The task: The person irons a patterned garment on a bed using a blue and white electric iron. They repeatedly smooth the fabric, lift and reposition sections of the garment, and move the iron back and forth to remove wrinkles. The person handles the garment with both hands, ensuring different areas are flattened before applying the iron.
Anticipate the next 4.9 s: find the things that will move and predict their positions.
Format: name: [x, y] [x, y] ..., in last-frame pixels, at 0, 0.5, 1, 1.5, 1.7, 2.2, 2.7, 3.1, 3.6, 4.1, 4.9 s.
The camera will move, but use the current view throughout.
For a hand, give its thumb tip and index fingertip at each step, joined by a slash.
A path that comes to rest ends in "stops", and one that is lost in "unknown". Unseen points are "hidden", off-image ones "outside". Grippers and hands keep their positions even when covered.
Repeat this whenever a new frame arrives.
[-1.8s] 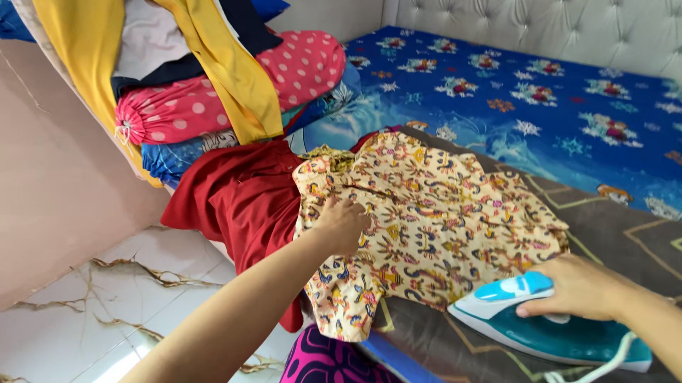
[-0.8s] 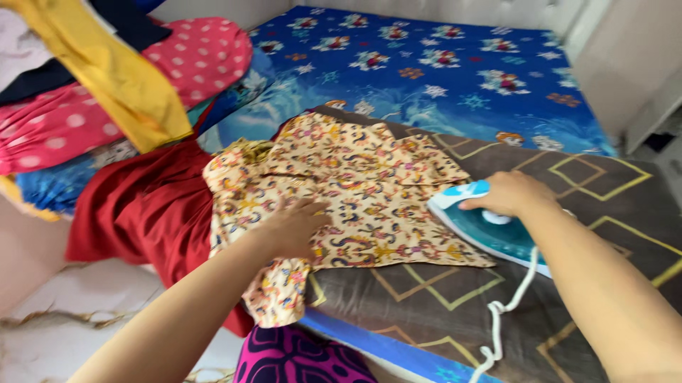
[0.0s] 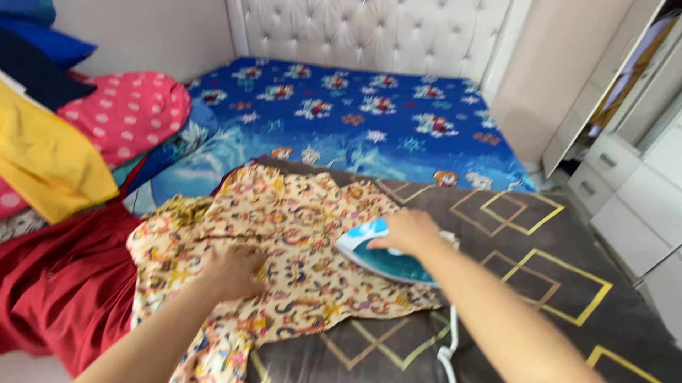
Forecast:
blue and white electric iron: [392, 255] [399, 265] [407, 271] [423, 310] [370, 283] [354, 315] [312, 323] [400, 275] [408, 237] [407, 237] [437, 190]
cream patterned shirt: [293, 255] [293, 255] [293, 255] [274, 270] [262, 269] [257, 266] [255, 266] [253, 271] [254, 270] [262, 264] [330, 219]
left hand: [266, 291]/[264, 256] [232, 282]/[232, 263] [233, 268]/[243, 256] [213, 264]/[203, 260] [228, 263]/[216, 263] [224, 257]/[218, 252] [223, 251]/[219, 243] [184, 264]/[166, 258] [160, 277]/[145, 292] [161, 251]/[165, 253] [248, 244]/[246, 238]
right hand: [369, 251]/[390, 229] [375, 250]/[398, 235] [379, 249]/[405, 235] [391, 284]/[406, 277] [346, 257]/[365, 249] [331, 308]/[345, 289] [289, 323]/[300, 303] [373, 255]/[387, 241] [413, 206]/[423, 227] [406, 219]/[419, 227] [421, 184]/[438, 181]

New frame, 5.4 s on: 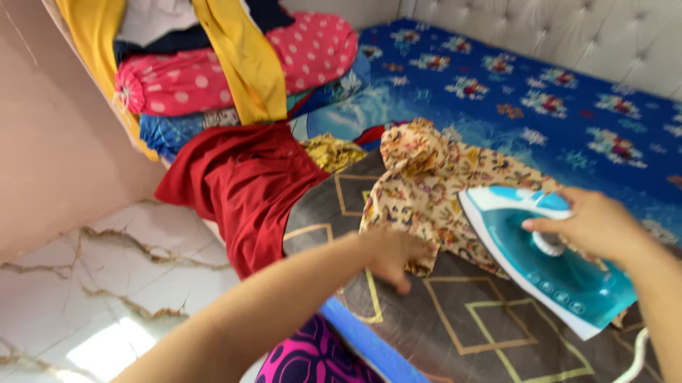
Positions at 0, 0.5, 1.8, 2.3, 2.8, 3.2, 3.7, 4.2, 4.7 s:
blue and white electric iron: [546, 255] [490, 248] [397, 226] [404, 266] [417, 259] [424, 234] [421, 247] [430, 238] [422, 262]
cream patterned shirt: [448, 197] [489, 177] [486, 199] [486, 199] [486, 199] [486, 199] [486, 199] [495, 200] [500, 208]
left hand: [406, 293]/[439, 256] [372, 229]/[357, 236] [340, 213]/[328, 197] [327, 202]/[322, 201] [325, 200]/[323, 206] [342, 208]/[340, 200] [355, 222]/[344, 197] [368, 246]/[363, 243] [344, 239]/[339, 233]
right hand: [527, 229]/[559, 193] [476, 220]/[486, 206] [387, 194]/[407, 192] [394, 257]/[402, 238] [395, 244]/[400, 233] [406, 212]/[423, 207] [411, 240]/[428, 224] [416, 217]/[427, 211] [408, 249]/[410, 225]

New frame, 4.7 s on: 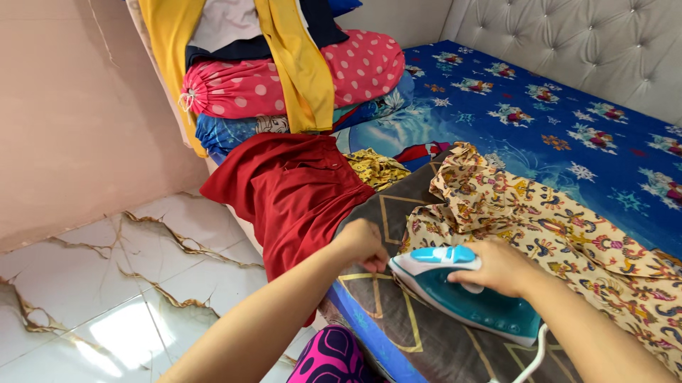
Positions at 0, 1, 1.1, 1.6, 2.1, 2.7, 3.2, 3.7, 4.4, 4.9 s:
blue and white electric iron: [467, 294] [456, 313] [451, 306] [466, 263] [458, 268] outside outside outside outside outside
cream patterned shirt: [543, 239] [543, 239] [543, 239] [543, 239] [543, 239] [519, 250] [544, 268] [528, 260] [535, 260] [518, 255]
left hand: [385, 260]/[380, 252] [395, 216]/[385, 217] [395, 214]/[386, 215] [392, 207]/[383, 208] [394, 206]/[386, 206] [451, 247]/[437, 236] [451, 244]/[440, 226] [437, 246]/[415, 239] [433, 234]/[416, 233] [410, 232]/[401, 233]
right hand: [453, 278]/[455, 254] [448, 313]/[444, 293] [444, 305]/[454, 287] [451, 240]/[463, 241] [441, 248]/[452, 245] outside outside outside outside outside

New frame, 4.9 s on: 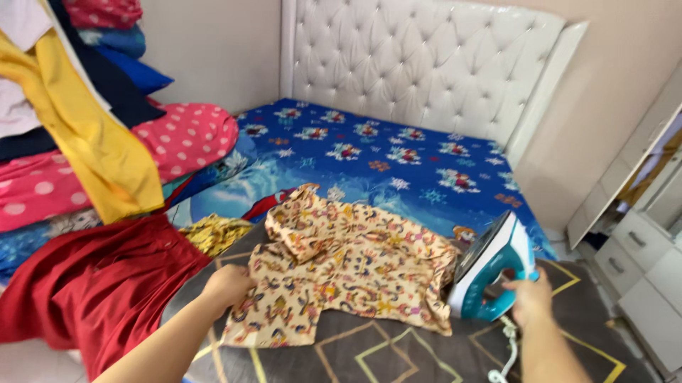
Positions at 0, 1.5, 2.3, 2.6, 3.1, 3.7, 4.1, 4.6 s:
blue and white electric iron: [492, 269] [486, 258] [646, 281] [605, 345] [599, 314] [594, 310] [592, 307] [609, 294]
cream patterned shirt: [346, 266] [360, 269] stops
left hand: [256, 282]/[251, 285] [279, 293]/[269, 276] [288, 289]/[276, 278] [298, 294]/[286, 277] [301, 289]/[288, 270] [353, 295]/[341, 274] [354, 295]/[344, 274] [341, 295]/[332, 276]
right hand: [505, 284]/[517, 261] [497, 269]/[520, 258] [673, 303]/outside [616, 363]/[625, 348] [614, 329]/[632, 314] [617, 330]/[640, 309] [608, 324]/[650, 301] [614, 310]/[627, 306]

